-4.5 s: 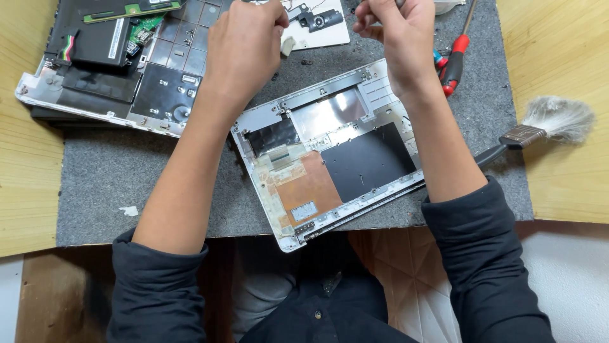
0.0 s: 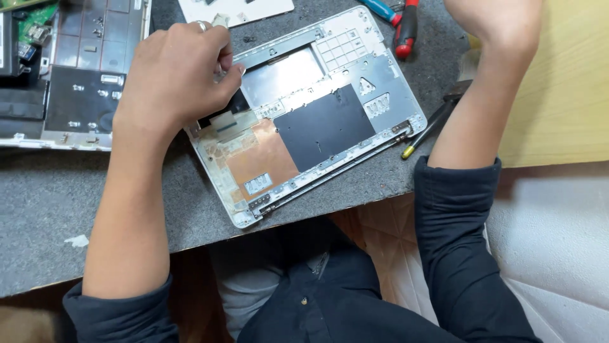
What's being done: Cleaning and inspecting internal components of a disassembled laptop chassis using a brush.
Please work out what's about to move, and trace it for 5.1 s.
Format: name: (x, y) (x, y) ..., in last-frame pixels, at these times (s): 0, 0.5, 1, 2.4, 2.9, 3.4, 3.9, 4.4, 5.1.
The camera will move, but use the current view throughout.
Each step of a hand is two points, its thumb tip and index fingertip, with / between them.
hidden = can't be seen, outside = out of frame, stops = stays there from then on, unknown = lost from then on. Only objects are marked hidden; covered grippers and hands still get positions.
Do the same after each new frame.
black-handled paintbrush with pale bristles: (455, 95) (464, 100) (330, 145) (328, 176) (475, 126) (281, 204) (377, 147) (401, 139) (326, 175)
left hand: (230, 67)/(213, 63) (250, 53)/(233, 55) (289, 57)/(289, 43) (286, 57)/(286, 40) (282, 41)/(283, 34) (286, 47)/(287, 45) (283, 46)/(283, 44) (283, 46)/(285, 45) (280, 48)/(280, 48)
right hand: outside/(430, 5) (458, 133)/(458, 120) (338, 148)/(342, 123) (344, 178)/(356, 170) (485, 126)/(499, 119) (288, 211)/(297, 194) (378, 154)/(391, 144) (407, 142)/(419, 134) (329, 186)/(337, 177)

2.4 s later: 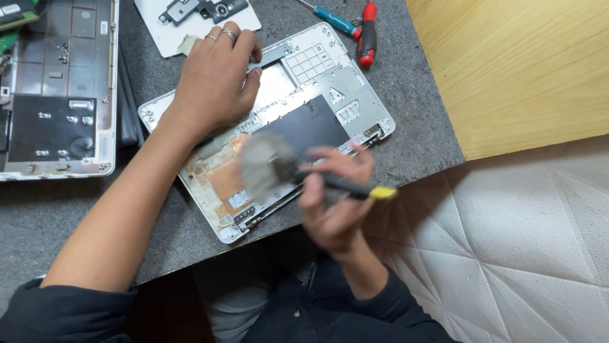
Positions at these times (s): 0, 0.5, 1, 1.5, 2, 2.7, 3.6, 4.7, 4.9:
black-handled paintbrush with pale bristles: (300, 175) (424, 124) (257, 205) (343, 146) (363, 138) (298, 175) (372, 128) (398, 132) (284, 206)
left hand: (251, 69)/(251, 54) (248, 53)/(248, 47) (251, 60)/(253, 57) (249, 58)/(248, 57) (249, 59)/(250, 57) (246, 60)/(246, 60) (210, 110)/(230, 116) (234, 128)/(227, 115) (230, 123)/(230, 114)
right hand: (316, 175)/(326, 165) (431, 122)/(441, 115) (265, 210)/(273, 192) (344, 150)/(355, 140) (368, 138)/(378, 130) (302, 184)/(309, 173) (380, 130)/(386, 119) (407, 131)/(424, 120) (294, 209)/(291, 193)

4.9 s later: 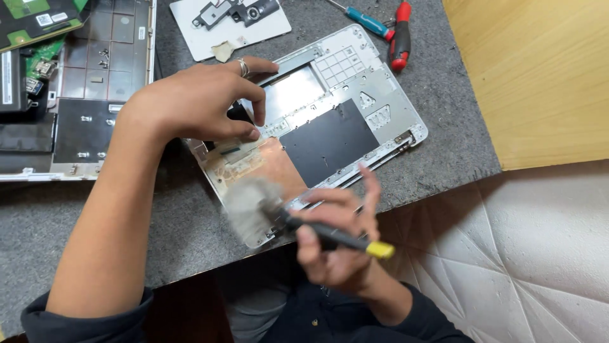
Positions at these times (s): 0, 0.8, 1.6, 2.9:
black-handled paintbrush with pale bristles: (293, 223) (300, 220) (321, 147) (292, 22)
silver laptop palm rest frame: (303, 133) (303, 133) (297, 137) (298, 149)
left hand: (246, 135)/(247, 125) (237, 118)/(245, 123) (220, 111)/(236, 75) (196, 109)/(219, 87)
right hand: (303, 229)/(300, 212) (309, 225)/(312, 211) (313, 145)/(339, 123) (282, 3)/(304, 22)

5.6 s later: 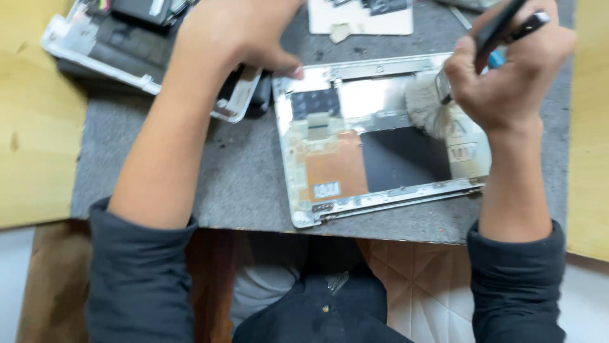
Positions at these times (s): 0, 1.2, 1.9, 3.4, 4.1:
black-handled paintbrush with pale bristles: (462, 67) (486, 46) (447, 63) (469, 63) (487, 34)
silver laptop palm rest frame: (381, 138) (366, 151) (364, 146) (373, 149) (373, 149)
left hand: (286, 74)/(282, 34) (273, 94)/(273, 20) (278, 88)/(273, 22) (291, 17)/(274, 12) (331, 89)/(339, 72)
right hand: (459, 37)/(470, 41) (486, 11)/(473, 37) (453, 20)/(452, 38) (485, 13)/(489, 46) (471, 17)/(497, 27)

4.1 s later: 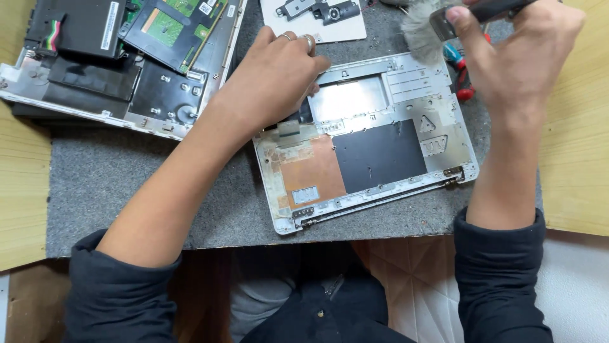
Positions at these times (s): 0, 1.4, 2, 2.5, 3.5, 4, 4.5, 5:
black-handled paintbrush with pale bristles: (462, 17) (492, 45) (521, 50) (504, 42) hidden hidden (451, 45) (451, 46)
left hand: (310, 83)/(318, 66) (318, 83)/(307, 64) (321, 84)/(313, 64) (330, 84)/(335, 60) (335, 116)/(338, 111) (325, 114)/(337, 116) (318, 87)/(341, 80) (314, 124)/(326, 63)
right hand: (444, 2)/(471, 10) (496, 13)/(506, 41) outside/(518, 14) outside/(538, 5) unknown

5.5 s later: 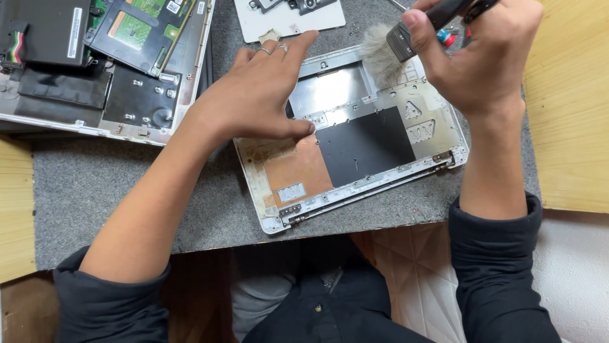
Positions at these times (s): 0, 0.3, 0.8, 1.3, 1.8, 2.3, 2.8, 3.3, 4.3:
black-handled paintbrush with pale bristles: (417, 34) (411, 35) (412, 36) (441, 15) (425, 23) (420, 33) (401, 46) (389, 30) outside
left hand: (303, 128)/(308, 33) (305, 124)/(316, 42) (309, 126)/(307, 54) (302, 102)/(299, 59) (302, 116)/(299, 59) (275, 140)/(287, 65) (269, 132)/(292, 68) (262, 103)/(279, 69) (252, 90)/(287, 63)
right hand: (400, 11)/(420, 19) (398, 16)/(415, 22) (400, 14)/(417, 20) outside/(481, 11) outside/(457, 6) (412, 16)/(429, 14) (413, 26)/(417, 19) (382, 22)/(388, 14) outside

